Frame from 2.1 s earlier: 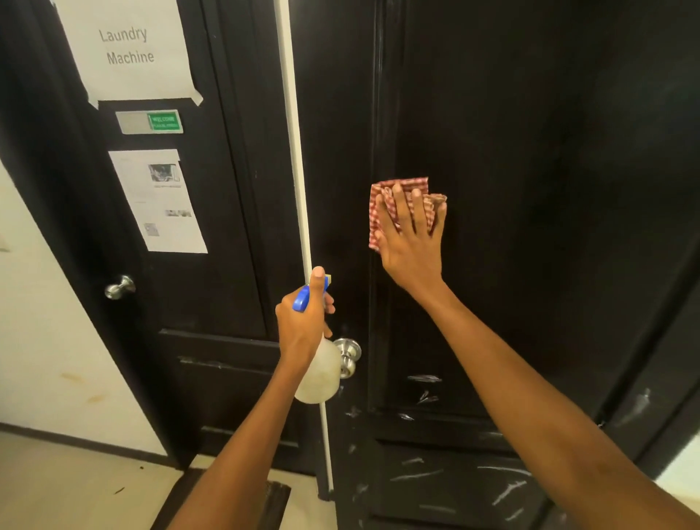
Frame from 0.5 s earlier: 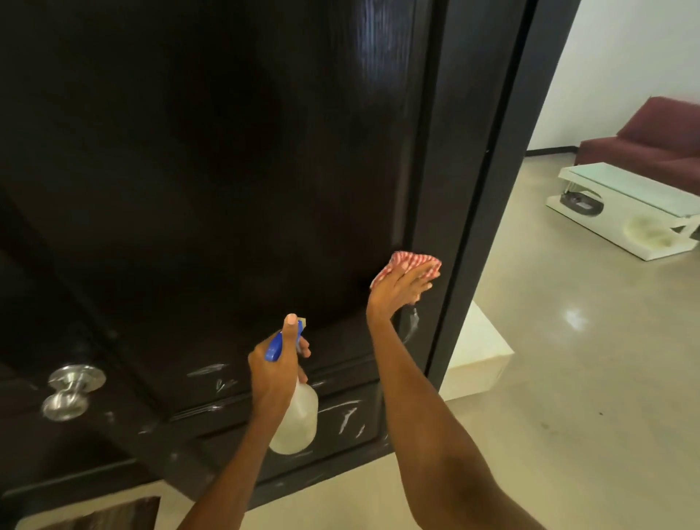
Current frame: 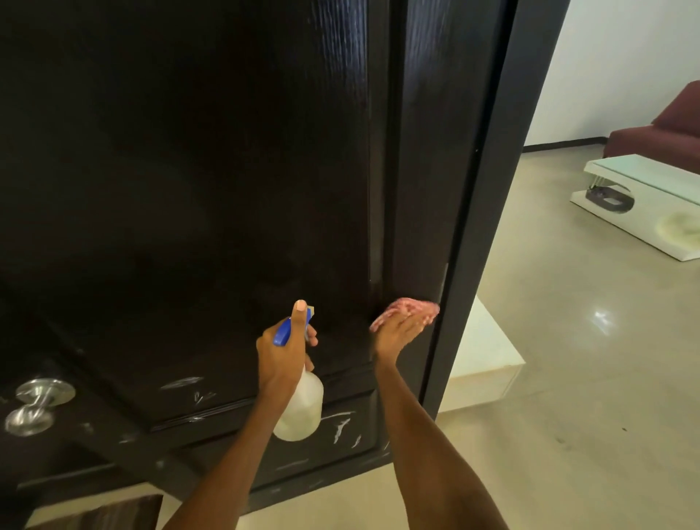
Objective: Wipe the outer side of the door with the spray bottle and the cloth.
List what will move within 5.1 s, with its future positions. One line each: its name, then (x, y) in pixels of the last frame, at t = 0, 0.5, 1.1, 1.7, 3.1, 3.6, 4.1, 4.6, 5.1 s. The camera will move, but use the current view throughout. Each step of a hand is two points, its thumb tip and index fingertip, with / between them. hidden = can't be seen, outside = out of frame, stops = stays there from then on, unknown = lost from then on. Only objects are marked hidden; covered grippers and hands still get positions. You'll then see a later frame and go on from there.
white spray bottle with blue trigger: (297, 390) (315, 388) (338, 422) (315, 442) (315, 463) (318, 464) (308, 465) (267, 491) (264, 496)
red checkered cloth: (406, 313) (404, 287) (403, 363) (403, 367) (375, 374) (392, 367) (386, 368) (308, 392) (345, 373)
left hand: (299, 307)/(313, 337) (315, 315)/(327, 340) (338, 371)/(349, 382) (312, 400)/(323, 400) (317, 427)/(326, 422) (318, 427)/(327, 424) (302, 428)/(313, 424) (252, 458)/(267, 449) (248, 464)/(263, 453)
right hand: (399, 311)/(417, 313) (389, 290)/(423, 275) (390, 371)/(415, 355) (390, 373)/(415, 357) (363, 382)/(376, 363) (377, 374)/(395, 359) (370, 374)/(385, 357) (304, 401)/(295, 389) (329, 377)/(337, 363)

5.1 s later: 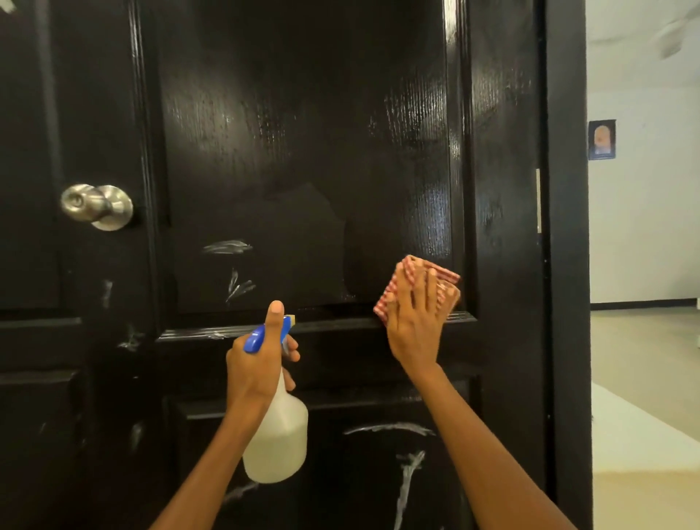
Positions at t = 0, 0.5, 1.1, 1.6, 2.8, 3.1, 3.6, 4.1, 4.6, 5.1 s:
white spray bottle with blue trigger: (276, 417) (281, 416) (310, 412) (301, 419) (173, 365) (169, 368) (133, 388) (57, 404) (17, 408) outside
red checkered cloth: (418, 291) (410, 287) (406, 285) (409, 290) (310, 216) (256, 261) (194, 277) (217, 171) (179, 293) (109, 252)
left hand: (274, 310)/(292, 349) (283, 311)/(299, 350) (313, 306)/(327, 345) (300, 312)/(316, 351) (163, 252)/(189, 284) (163, 252)/(188, 292) (122, 271)/(150, 312) (35, 275)/(76, 317) (3, 281)/(39, 327) outside/(24, 359)
right hand: (395, 300)/(408, 267) (398, 314)/(386, 281) (384, 309)/(375, 278) (394, 315)/(384, 281) (280, 234)/(288, 199) (249, 291)/(228, 260) (183, 319)/(158, 288) (188, 190)/(190, 152) (167, 332)/(151, 288) (78, 282)/(57, 243)

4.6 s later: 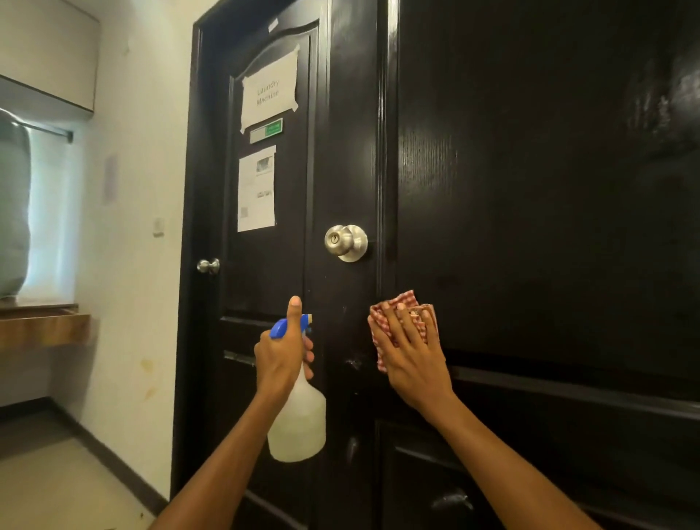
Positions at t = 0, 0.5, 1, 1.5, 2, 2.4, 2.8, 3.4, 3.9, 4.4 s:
white spray bottle with blue trigger: (296, 404) (276, 434) (263, 458) (286, 474) outside outside outside outside outside outside
red checkered cloth: (400, 325) (349, 282) (335, 301) (339, 355) (344, 412) (334, 447) (334, 405) (561, 420) (393, 371) outside
left hand: (298, 302)/(310, 340) (289, 325)/(299, 363) (278, 344)/(291, 381) (296, 362)/(308, 401) (304, 419)/(315, 457) (281, 467)/(293, 508) (274, 446)/(288, 479) (366, 409)/(376, 455) (348, 405)/(356, 444) (504, 426)/(515, 471)
right hand: (387, 360)/(379, 317) (328, 305)/(319, 273) (327, 330)/(315, 299) (340, 399)/(319, 367) (338, 453)/(320, 420) (339, 488)/(316, 454) (331, 446)/(314, 418) (529, 445)/(530, 396) (382, 408)/(367, 369) outside

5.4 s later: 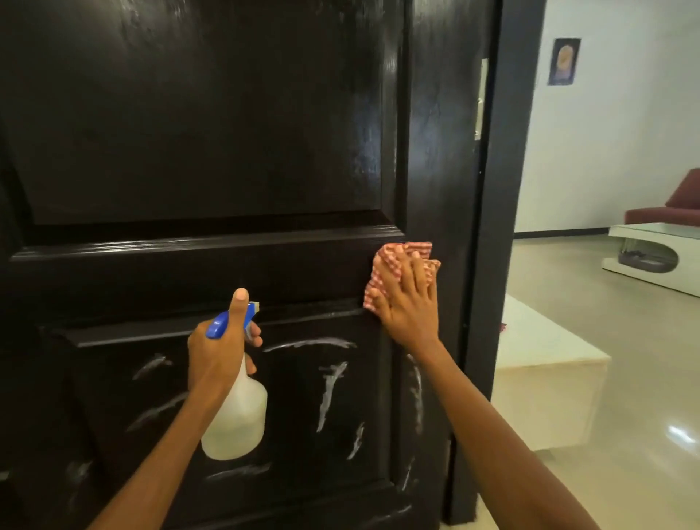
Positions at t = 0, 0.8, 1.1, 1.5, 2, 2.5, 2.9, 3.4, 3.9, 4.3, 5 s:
white spray bottle with blue trigger: (235, 399) (277, 433) (278, 435) (270, 434) (212, 452) (78, 476) (50, 485) (16, 489) outside outside outside
red checkered cloth: (400, 273) (419, 417) (406, 296) (407, 361) (387, 348) (180, 345) (286, 331) (294, 310) (49, 339) (184, 348) (86, 369)
left hand: (240, 294)/(256, 332) (285, 334)/(294, 369) (284, 340)/(295, 372) (275, 341)/(286, 376) (204, 349)/(227, 387) (80, 357)/(115, 386) (60, 364)/(99, 394) (17, 364)/(66, 398) outside outside outside
right hand: (378, 290)/(387, 256) (424, 404)/(443, 416) (385, 291)/(413, 279) (389, 366)/(412, 347) (370, 349)/(387, 330) (152, 390)/(139, 348) (266, 350)/(271, 318) (262, 312)/(300, 290) (47, 385)/outside (148, 358)/(184, 330) (60, 408)/(54, 359)

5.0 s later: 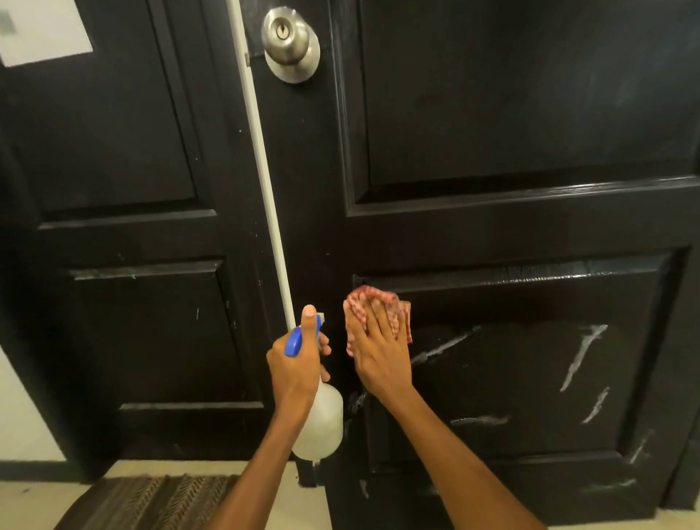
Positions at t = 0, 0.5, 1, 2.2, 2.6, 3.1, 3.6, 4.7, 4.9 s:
white spray bottle with blue trigger: (318, 404) (314, 407) (314, 412) outside outside outside outside outside outside
red checkered cloth: (376, 315) (375, 301) (433, 301) (397, 396) (342, 362) (338, 469) (360, 375) (360, 507) (347, 520)
left hand: (308, 313)/(325, 332) (304, 314)/(321, 337) (307, 318)/(323, 335) (311, 453)/(323, 484) (289, 462)/(306, 481) (297, 493)/(314, 512) (307, 494)/(324, 509) (300, 515)/outside outside
right hand: (356, 347)/(356, 304) (355, 332)/(351, 290) (409, 317)/(426, 284) (388, 424)/(374, 390) (330, 391)/(313, 362) (363, 491)/(323, 500) (375, 386)/(359, 360) outside/(348, 521) outside

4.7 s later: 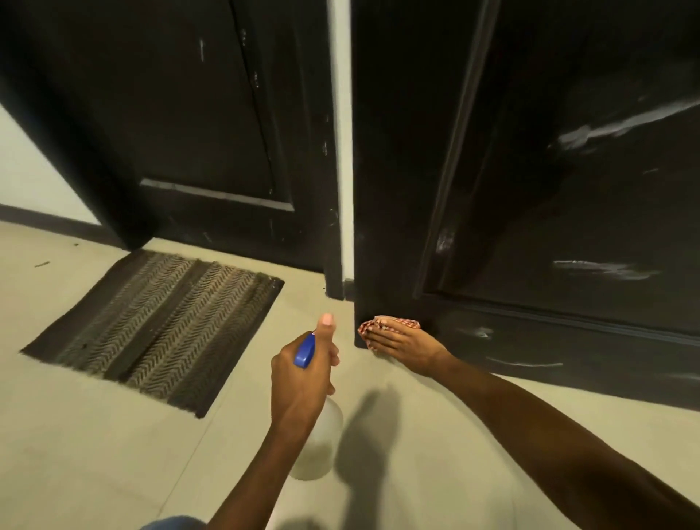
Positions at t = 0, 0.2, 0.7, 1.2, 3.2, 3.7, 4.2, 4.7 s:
white spray bottle with blue trigger: (315, 422) (283, 444) (315, 429) (317, 410) (377, 412) (419, 408) (494, 400) (597, 365)
red checkered cloth: (387, 328) (369, 336) (405, 336) (368, 277) (435, 353) (486, 360) (543, 368) (640, 356)
left hand: (320, 319)/(334, 352) (287, 337)/(306, 373) (324, 328)/(338, 359) (317, 315)/(336, 340) (384, 333)/(391, 358) (433, 334)/(440, 353) (521, 335)/(514, 360) (652, 306)/(618, 337)
right hand: (396, 352)/(371, 337) (374, 358)/(351, 346) (415, 351)/(389, 336) (373, 300)/(350, 271) (438, 352)/(439, 364) unknown

